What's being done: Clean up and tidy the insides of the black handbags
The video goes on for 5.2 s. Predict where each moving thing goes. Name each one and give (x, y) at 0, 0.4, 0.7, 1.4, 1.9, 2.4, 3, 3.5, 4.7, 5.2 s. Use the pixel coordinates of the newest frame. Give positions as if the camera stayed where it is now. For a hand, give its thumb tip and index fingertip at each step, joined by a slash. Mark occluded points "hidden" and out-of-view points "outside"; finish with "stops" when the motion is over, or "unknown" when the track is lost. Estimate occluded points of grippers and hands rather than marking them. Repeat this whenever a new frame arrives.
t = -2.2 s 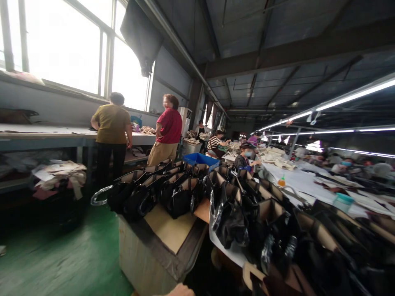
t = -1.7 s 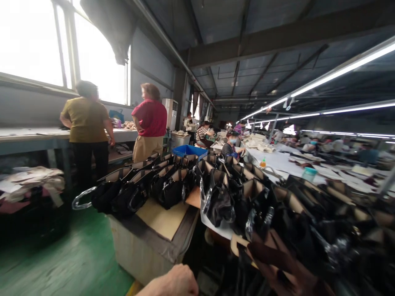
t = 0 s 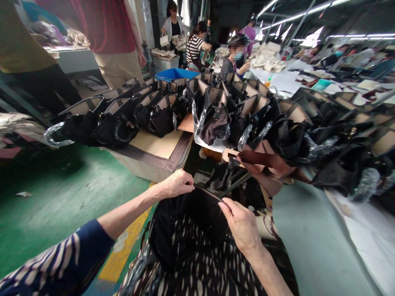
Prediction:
black handbag with tan lining: (187, 224) (189, 224) (190, 221) (191, 223) (189, 222) (195, 222) (201, 233) (201, 237) (199, 237) (201, 239)
left hand: (192, 187)/(188, 192) (193, 187)/(190, 191) (195, 189)/(193, 192) (195, 188)/(193, 192) (197, 188)/(194, 192) (184, 200)/(195, 176) (188, 194)/(199, 191) (201, 195)/(199, 198) stops
right hand: (223, 203)/(221, 202) (224, 201)/(222, 204) (218, 201)/(221, 204) (215, 195)/(216, 200) (207, 191)/(205, 192) (216, 194)/(217, 199) (225, 202)/(227, 208) (226, 202)/(228, 208) (218, 200)/(219, 204) (216, 201)/(218, 206)

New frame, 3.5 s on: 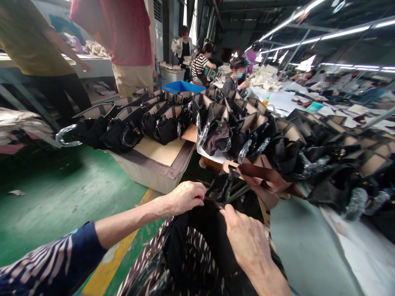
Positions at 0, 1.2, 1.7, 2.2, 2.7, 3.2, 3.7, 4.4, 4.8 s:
black handbag with tan lining: (202, 244) (200, 244) (201, 247) (203, 248) (206, 243) (214, 234) (210, 243) (208, 249) (217, 224)
left hand: (203, 203)/(201, 206) (203, 203)/(201, 207) (202, 204)/(201, 207) (202, 202)/(209, 197) (205, 202)/(208, 189) (185, 215)/(202, 200) (207, 205)/(206, 207) (211, 210)/(208, 217) (202, 198)/(205, 193)
right hand: (226, 211)/(228, 217) (219, 209)/(219, 213) (217, 210)/(218, 215) (217, 209)/(220, 209) (214, 205)/(217, 208) (224, 204)/(230, 208) (219, 210)/(224, 212) (219, 210)/(219, 209) (226, 195)/(228, 197)

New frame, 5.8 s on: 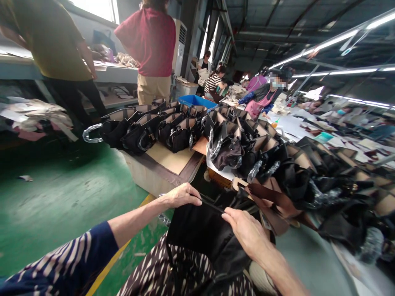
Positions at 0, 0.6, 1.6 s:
black handbag with tan lining: (207, 241) (207, 254) (207, 259)
left hand: (200, 204)/(200, 206) (203, 217)/(201, 221) (202, 225)/(207, 221)
right hand: (225, 213)/(225, 221) (216, 221)/(223, 234) (215, 227)/(224, 238)

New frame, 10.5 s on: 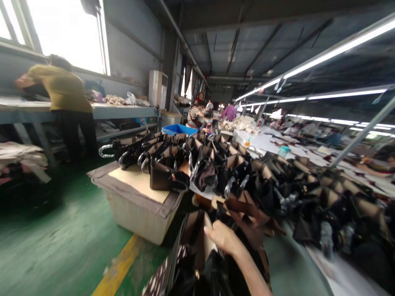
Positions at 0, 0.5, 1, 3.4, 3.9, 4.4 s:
black handbag with tan lining: (199, 255) (194, 289) (190, 287) (199, 220) (204, 223) (192, 252)
right hand: (207, 228)/(211, 240) (202, 228)/(208, 241) (201, 233)/(207, 246) (236, 211)/(232, 197) (235, 213)/(229, 197) (204, 267)/(203, 243)

